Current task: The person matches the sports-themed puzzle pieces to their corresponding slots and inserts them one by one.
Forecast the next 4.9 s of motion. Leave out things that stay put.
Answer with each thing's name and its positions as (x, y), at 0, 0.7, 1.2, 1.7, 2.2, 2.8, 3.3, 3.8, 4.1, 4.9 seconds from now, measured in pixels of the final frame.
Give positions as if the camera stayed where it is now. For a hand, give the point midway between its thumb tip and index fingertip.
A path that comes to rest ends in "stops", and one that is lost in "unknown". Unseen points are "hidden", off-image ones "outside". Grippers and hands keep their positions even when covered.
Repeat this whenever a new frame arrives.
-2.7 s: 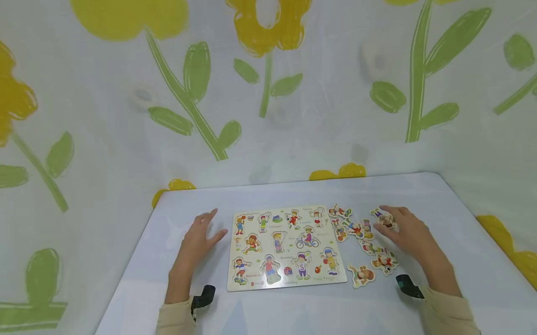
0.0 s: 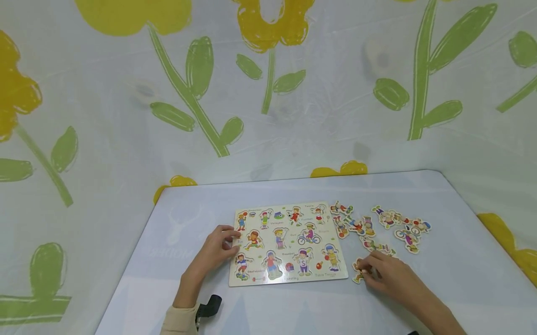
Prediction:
running child puzzle piece: (359, 272) (357, 266) (340, 257) (328, 250) (312, 239) (282, 240) (263, 241) (253, 240) (253, 240) (253, 234)
right hand: (361, 274) (358, 270) (343, 260) (328, 249) (312, 243) (281, 241) (261, 242) (250, 241) (251, 241) (250, 234)

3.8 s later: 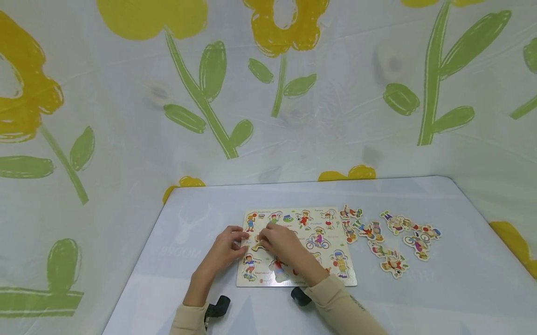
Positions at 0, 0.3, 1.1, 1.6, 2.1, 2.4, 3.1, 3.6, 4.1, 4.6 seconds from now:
right hand: (258, 242) (258, 243) (258, 236) (259, 238) (278, 244) (297, 234) (339, 215) (346, 212) stops

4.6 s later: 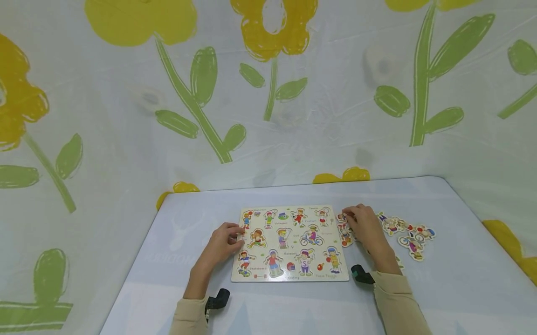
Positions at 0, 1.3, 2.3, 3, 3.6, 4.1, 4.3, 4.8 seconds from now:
skateboarding child puzzle piece: (342, 217) (346, 217) (342, 220) (315, 236) (290, 247) (278, 258) (274, 260) (259, 266)
right hand: (344, 215) (347, 216) (341, 215) (313, 229) (289, 242) (277, 251) (273, 252) (255, 260)

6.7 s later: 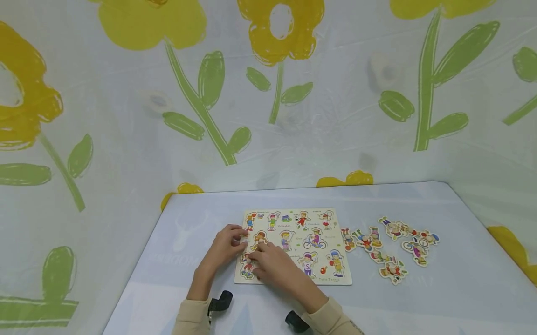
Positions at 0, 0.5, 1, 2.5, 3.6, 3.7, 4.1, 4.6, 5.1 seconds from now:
right hand: (248, 265) (257, 265) (275, 263) (343, 239) (354, 236) (355, 237) (350, 237) stops

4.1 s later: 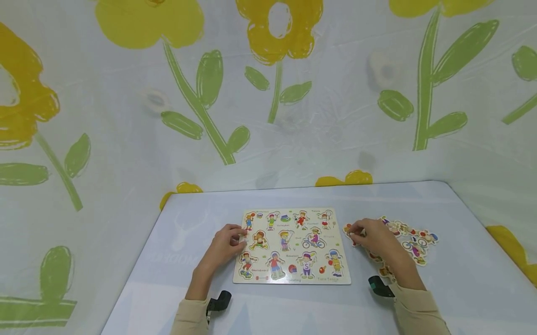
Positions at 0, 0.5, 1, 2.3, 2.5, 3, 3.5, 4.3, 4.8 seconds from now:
basketball player puzzle piece: (352, 234) (351, 234) (350, 234) (325, 232) (317, 232) (307, 232) (288, 230) (258, 226) (251, 222)
right hand: (349, 236) (349, 237) (348, 237) (322, 232) (314, 233) (304, 234) (285, 230) (254, 226) (248, 223)

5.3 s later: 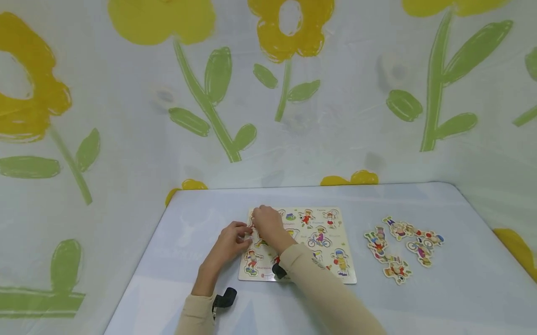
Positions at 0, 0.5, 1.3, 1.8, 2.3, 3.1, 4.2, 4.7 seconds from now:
red and blue athlete puzzle piece: (375, 241) (375, 241) (375, 241) (375, 241) (375, 241) (375, 242) (364, 241) (364, 241)
right hand: (254, 221) (254, 220) (269, 227) (296, 235) (335, 237) (369, 245) (361, 244) (361, 245)

